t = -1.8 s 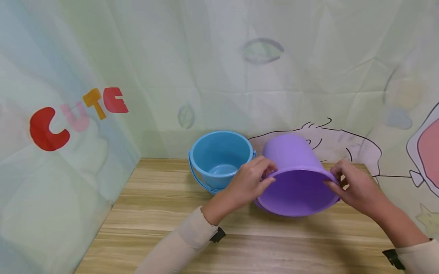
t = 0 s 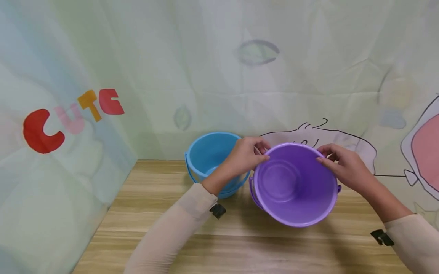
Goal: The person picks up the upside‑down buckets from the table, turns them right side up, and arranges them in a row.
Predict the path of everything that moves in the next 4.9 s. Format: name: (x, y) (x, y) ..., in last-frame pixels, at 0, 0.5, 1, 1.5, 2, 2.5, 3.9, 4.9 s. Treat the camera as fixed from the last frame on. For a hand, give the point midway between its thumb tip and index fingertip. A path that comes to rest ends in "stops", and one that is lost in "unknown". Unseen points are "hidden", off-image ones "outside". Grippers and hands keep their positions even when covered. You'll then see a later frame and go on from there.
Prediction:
left hand: (261, 153) (260, 150) (259, 152) (260, 153) (260, 154) (259, 153) (257, 169) (258, 167)
right hand: (306, 156) (303, 151) (300, 153) (300, 152) (299, 153) (298, 153) (316, 173) (313, 169)

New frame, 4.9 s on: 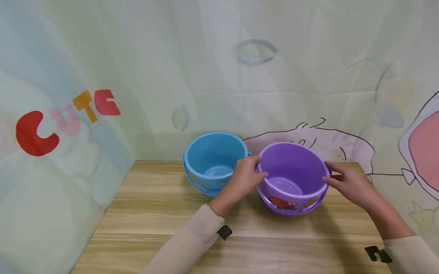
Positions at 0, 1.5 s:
purple plastic bucket: (292, 177) (292, 165)
left hand: (256, 167) (257, 151)
right hand: (312, 169) (310, 154)

